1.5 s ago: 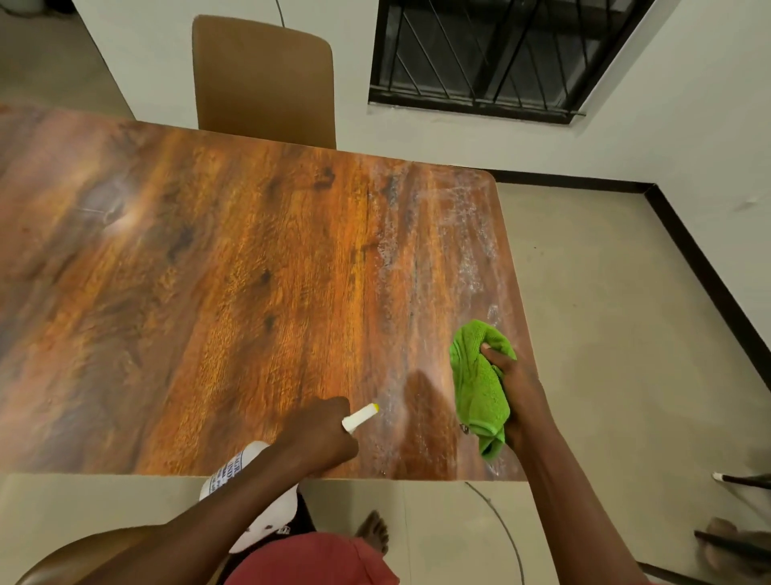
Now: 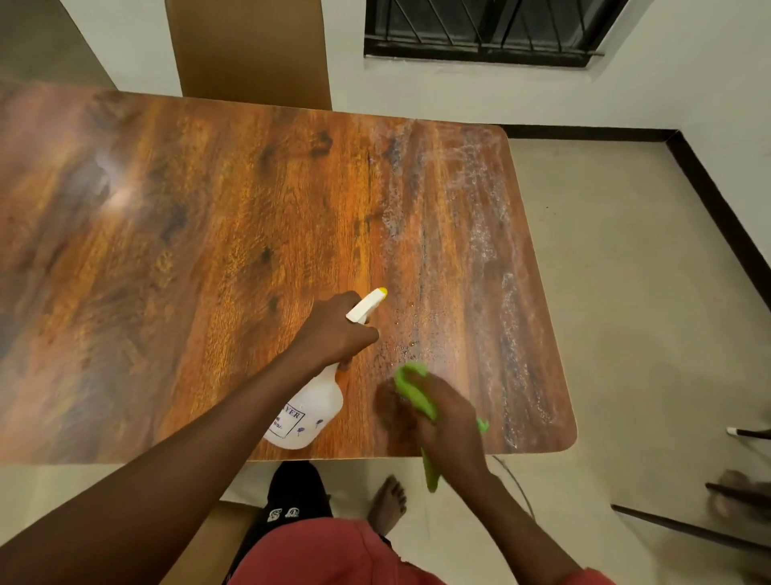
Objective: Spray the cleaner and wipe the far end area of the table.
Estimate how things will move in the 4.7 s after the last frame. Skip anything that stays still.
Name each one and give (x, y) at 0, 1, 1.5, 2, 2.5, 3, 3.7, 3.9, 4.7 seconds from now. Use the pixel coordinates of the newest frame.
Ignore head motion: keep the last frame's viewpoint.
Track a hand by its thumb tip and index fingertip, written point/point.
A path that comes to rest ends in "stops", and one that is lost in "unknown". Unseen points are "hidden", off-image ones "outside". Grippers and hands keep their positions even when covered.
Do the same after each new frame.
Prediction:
white spray bottle with yellow nozzle: (316, 396) (315, 404) (302, 403) (305, 383) (302, 366) (287, 346) (280, 326) (281, 321) (275, 289)
green cleaning cloth: (422, 404) (414, 429) (426, 423) (430, 399) (397, 375) (397, 361) (398, 321) (397, 337) (401, 315)
left hand: (372, 331)/(360, 323) (373, 342)/(363, 336) (362, 339)/(351, 332) (364, 321)/(355, 315) (357, 307)/(349, 298) (343, 288)/(333, 281) (332, 274)/(321, 265) (336, 272)/(324, 262) (331, 241)/(325, 233)
right hand: (420, 412)/(407, 370) (388, 436)/(386, 409) (404, 415)/(406, 389) (413, 381)/(419, 361) (377, 374)/(378, 341) (380, 361)/(378, 328) (376, 315)/(378, 288) (380, 338)/(375, 306) (395, 296)/(400, 280)

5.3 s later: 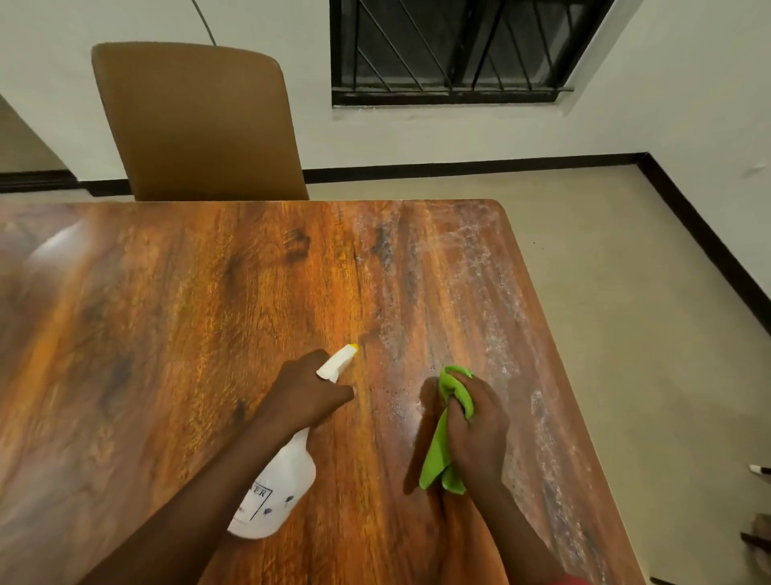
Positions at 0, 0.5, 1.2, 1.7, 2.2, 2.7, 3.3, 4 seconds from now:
white spray bottle with yellow nozzle: (289, 464) (323, 369) (301, 407) (286, 400) (283, 398) (280, 385) (289, 356) (282, 336)
green cleaning cloth: (446, 428) (440, 439) (412, 404) (391, 394) (367, 373) (390, 350) (406, 326) (382, 271)
left hand: (354, 385)/(341, 374) (361, 295)/(349, 282) (341, 327)/(328, 312) (327, 323)/(318, 307) (327, 322)/(313, 303) (323, 314)/(309, 295) (324, 289)/(313, 282) (319, 273)/(308, 258)
right hand: (455, 393)/(451, 369) (436, 417)/(428, 390) (388, 400)/(384, 369) (366, 398)/(361, 361) (345, 377)/(342, 343) (370, 349)/(368, 317) (388, 323)/(390, 294) (361, 269)/(363, 241)

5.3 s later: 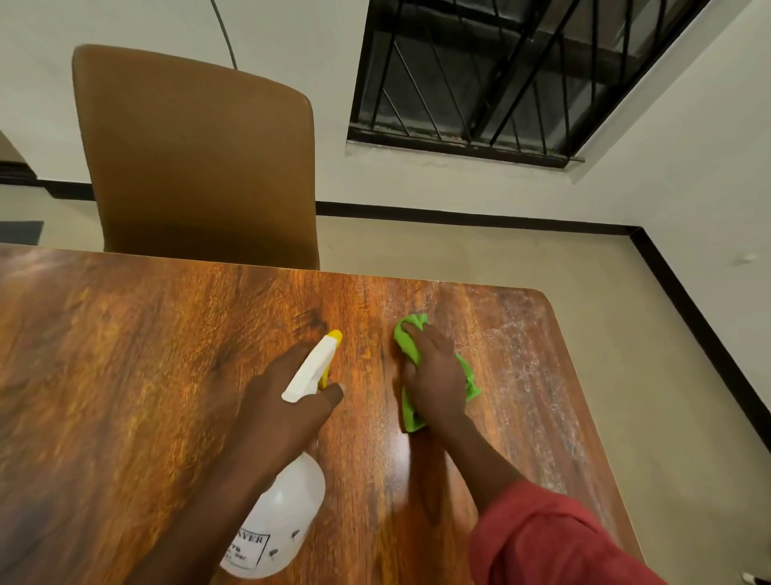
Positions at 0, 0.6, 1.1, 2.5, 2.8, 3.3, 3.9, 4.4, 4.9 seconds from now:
white spray bottle with yellow nozzle: (293, 480) (291, 463) (317, 423) (257, 496) outside outside outside outside outside
green cleaning cloth: (429, 368) (405, 335) (420, 380) (382, 351) (379, 515) outside outside outside outside
left hand: (342, 385)/(323, 339) (347, 368)/(322, 330) (364, 330)/(346, 311) (326, 391)/(309, 347) (315, 508)/(303, 456) outside outside outside outside
right hand: (406, 359)/(407, 324) (380, 325)/(385, 293) (396, 361)/(402, 339) (360, 350)/(358, 312) (350, 533)/(348, 470) outside outside outside outside

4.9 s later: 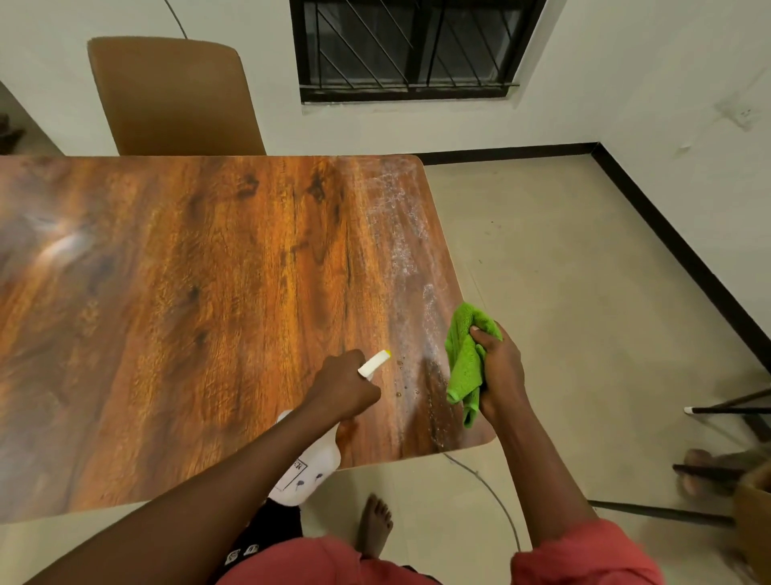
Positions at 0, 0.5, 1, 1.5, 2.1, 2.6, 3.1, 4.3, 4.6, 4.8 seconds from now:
white spray bottle with yellow nozzle: (317, 452) (307, 453) (295, 459) (297, 469) (308, 452) (280, 418) (267, 401) (232, 344) (244, 334) (252, 331)
green cleaning cloth: (465, 358) (445, 417) (404, 435) (410, 448) (424, 426) (410, 384) (375, 364) (329, 359) (355, 327) (368, 333)
left hand: (371, 388)/(364, 380) (359, 389)/(347, 382) (350, 396)/(338, 388) (352, 407)/(337, 401) (366, 386)/(348, 379) (332, 362)/(323, 350) (323, 347)/(312, 336) (286, 293)/(280, 280) (294, 286)/(292, 277) (306, 281)/(299, 269)
right hand: (471, 333)/(468, 314) (446, 390)/(437, 365) (382, 456)/(372, 418) (392, 458)/(386, 427) (404, 407)/(406, 386) (386, 371)/(390, 346) (348, 370)/(347, 346) (312, 368)/(303, 339) (336, 329)/(334, 299) (351, 336)/(347, 307)

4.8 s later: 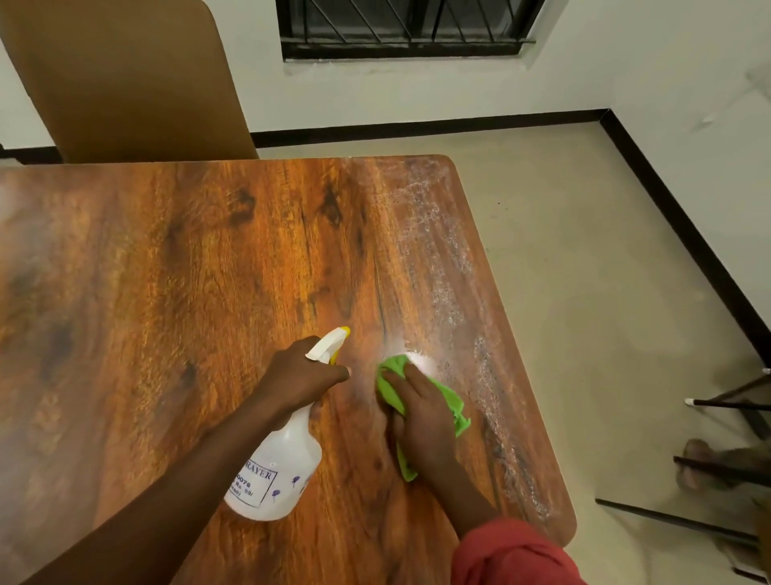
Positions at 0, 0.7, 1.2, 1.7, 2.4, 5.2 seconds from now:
white spray bottle with yellow nozzle: (288, 445) (338, 369) (341, 300) (326, 324) (304, 345) hidden
green cleaning cloth: (419, 406) (416, 405) (418, 393) (431, 364) (389, 333) (367, 185)
left hand: (349, 364)/(337, 343) (377, 302)/(367, 291) (372, 229)/(363, 220) (360, 254)/(348, 236) (334, 268)/(321, 245) unknown
right hand: (399, 409)/(390, 370) (386, 419)/(380, 379) (389, 412)/(380, 382) (413, 369)/(405, 331) (372, 339)/(358, 308) (348, 181)/(344, 156)

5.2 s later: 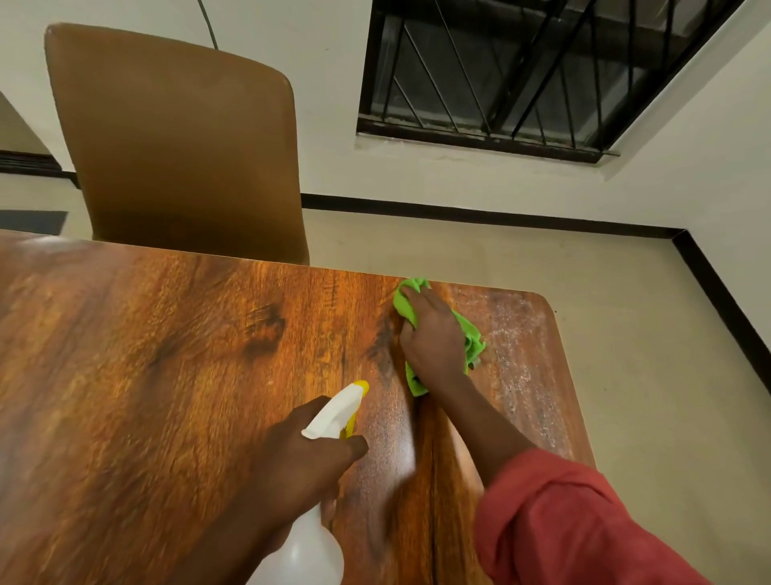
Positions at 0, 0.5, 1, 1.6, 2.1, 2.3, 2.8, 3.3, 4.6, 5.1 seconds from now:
white spray bottle with yellow nozzle: hidden hidden (284, 580) outside outside outside outside outside outside outside
green cleaning cloth: (434, 332) (432, 366) (430, 406) outside outside outside outside outside outside outside

